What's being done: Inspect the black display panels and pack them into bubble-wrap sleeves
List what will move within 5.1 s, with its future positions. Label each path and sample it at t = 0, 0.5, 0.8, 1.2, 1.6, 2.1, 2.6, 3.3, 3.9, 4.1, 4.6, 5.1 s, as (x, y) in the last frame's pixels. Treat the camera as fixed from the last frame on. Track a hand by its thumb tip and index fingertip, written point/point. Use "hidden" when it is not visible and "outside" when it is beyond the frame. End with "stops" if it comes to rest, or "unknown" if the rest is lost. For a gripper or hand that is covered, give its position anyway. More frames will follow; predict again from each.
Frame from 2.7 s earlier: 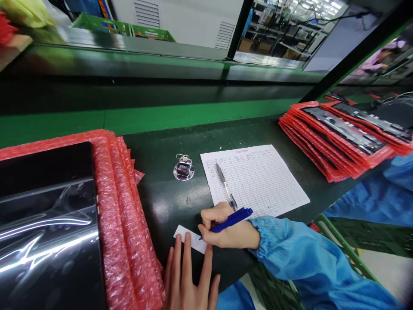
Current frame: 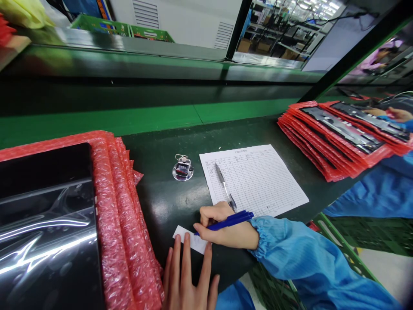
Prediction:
right hand: (196, 226)/(215, 229) (197, 226)/(215, 229) (196, 226)/(214, 229) (196, 226)/(214, 229) (196, 226)/(214, 229) (196, 226)/(214, 228) (196, 226)/(214, 228) (196, 226)/(214, 229) (196, 226)/(213, 229) (197, 231)/(213, 233) (196, 237)/(213, 236) (200, 228)/(217, 230)

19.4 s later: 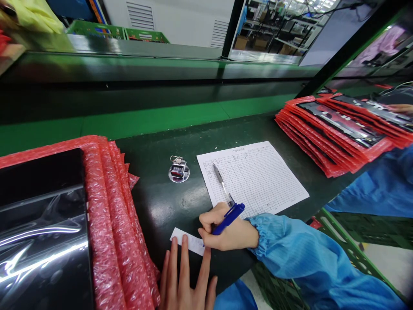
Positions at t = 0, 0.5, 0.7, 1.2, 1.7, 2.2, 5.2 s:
blue ballpoint pen: (226, 221) (226, 223) (225, 223) (226, 220) (226, 220) (231, 215) (221, 215)
clear pen with grey grip: (224, 186) (224, 186) (224, 186) (224, 186) (224, 186) (224, 186) (282, 217)
small white paper label: (187, 241) (187, 242) (187, 241) (188, 242) (188, 242) (188, 241) (186, 251)
right hand: (202, 231)/(219, 231) (201, 231)/(219, 231) (202, 234)/(219, 233) (206, 231)/(221, 231) (205, 232)/(220, 231) (205, 222)/(225, 224) (278, 193)/(266, 178)

